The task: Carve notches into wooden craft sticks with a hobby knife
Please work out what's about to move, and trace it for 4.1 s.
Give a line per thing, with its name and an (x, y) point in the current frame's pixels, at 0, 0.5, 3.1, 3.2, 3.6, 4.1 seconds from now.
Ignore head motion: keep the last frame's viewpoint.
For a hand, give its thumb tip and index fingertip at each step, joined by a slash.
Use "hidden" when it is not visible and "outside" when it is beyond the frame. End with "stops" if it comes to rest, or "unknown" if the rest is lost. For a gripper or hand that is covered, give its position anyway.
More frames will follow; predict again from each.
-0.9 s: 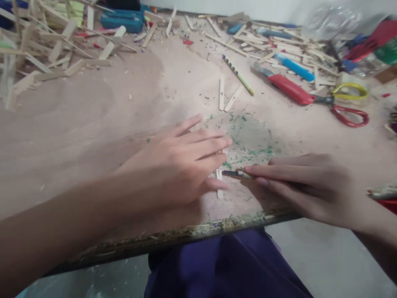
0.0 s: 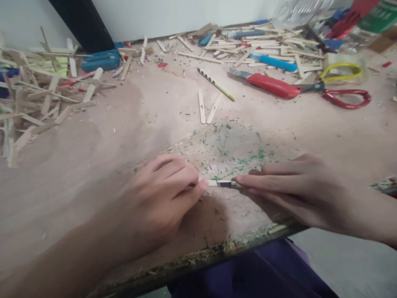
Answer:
wooden craft stick: (216, 183) (216, 184) (222, 176) stops
hobby knife: (239, 185) (239, 185) hidden hidden hidden (238, 165)
left hand: (199, 191)/(201, 191) (196, 191)/(203, 192) (234, 193)/(220, 154) stops
right hand: (254, 194)/(233, 188) (249, 193)/(235, 196) unknown

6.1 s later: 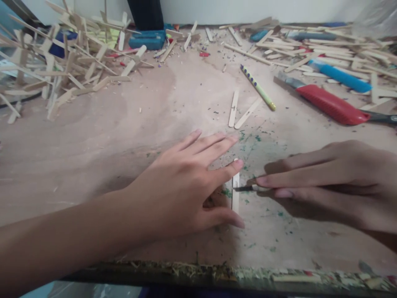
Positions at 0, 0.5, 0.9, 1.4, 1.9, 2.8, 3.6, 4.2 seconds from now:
wooden craft stick: (236, 191) (236, 191) (236, 191) (230, 195) (241, 189) (238, 178) stops
hobby knife: (259, 188) (263, 194) (261, 184) (263, 184) (266, 180) (260, 178) (256, 175) (261, 176)
left hand: (243, 218)/(241, 162) (240, 220)/(239, 165) (242, 219)/(240, 165) (248, 220)/(228, 172) (219, 173)/(219, 186) (210, 175)/(204, 196) (211, 174)/(205, 195) (210, 172)/(209, 190)
right hand: (281, 190)/(254, 192) (277, 191)/(252, 196) (283, 183)/(258, 191) (281, 183)/(258, 188) (279, 177)/(255, 183) (273, 181)/(249, 185) (270, 183)/(247, 184) (277, 177)/(259, 176)

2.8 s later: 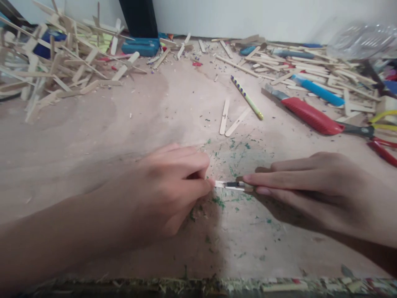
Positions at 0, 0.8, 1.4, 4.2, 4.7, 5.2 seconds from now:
left hand: (200, 182)/(194, 204) (201, 182)/(195, 203) (199, 179)/(199, 198) (191, 187)/(189, 206) (192, 185)/(194, 204) (194, 177)/(190, 200)
right hand: (259, 188)/(238, 192) (257, 190)/(236, 191) (264, 184)/(247, 183) unknown

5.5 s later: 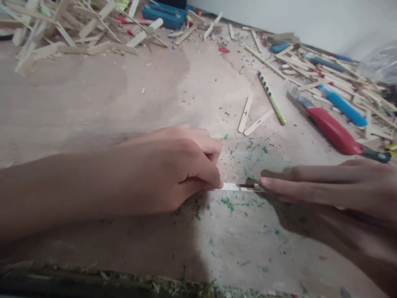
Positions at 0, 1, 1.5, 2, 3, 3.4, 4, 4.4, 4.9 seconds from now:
hobby knife: (260, 186) (257, 188) (257, 190) (258, 190) (257, 191) (257, 192) (263, 194) (265, 196) (267, 203)
left hand: (209, 173)/(203, 199) (213, 188)/(200, 209) (210, 204)/(195, 218) (215, 209)/(193, 216) (217, 203)/(192, 220) (220, 204)/(201, 210) (211, 200)/(206, 208) (209, 200)/(203, 209) (213, 191)/(199, 203)
right hand: (296, 194)/(252, 185) (284, 193)/(255, 190) (283, 221)/(261, 191) (295, 201)/(252, 188) unknown

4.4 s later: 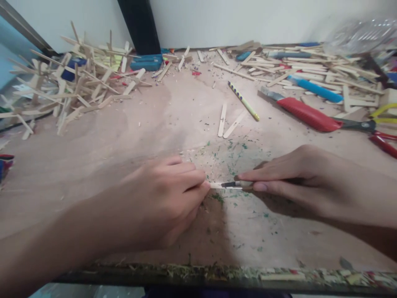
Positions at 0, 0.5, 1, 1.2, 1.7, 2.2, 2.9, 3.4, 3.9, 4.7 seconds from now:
wooden craft stick: (223, 185) (220, 185) (218, 191) (219, 191) (219, 189) (221, 189) (223, 187) (219, 189) (220, 184) (216, 171)
hobby knife: (243, 184) (248, 190) (244, 189) (240, 190) (237, 191) (237, 188) (236, 188) (235, 189) (239, 185) (237, 171)
left hand: (199, 195)/(199, 205) (202, 188)/(196, 201) (221, 214)/(226, 170) (221, 214)/(226, 169) (218, 215)/(226, 169) (223, 218)/(226, 169) (222, 217)/(226, 169) (218, 216)/(226, 171) (211, 201)/(224, 163) (200, 174)/(199, 186)
right hand: (251, 180)/(240, 197) (255, 186)/(244, 200) (255, 186)/(236, 201) (249, 190)/(232, 201) (242, 192)/(224, 200) (247, 188)/(234, 201) (243, 194)/(227, 194) (242, 194)/(230, 200) (247, 184)/(234, 188) (245, 171)/(233, 173)

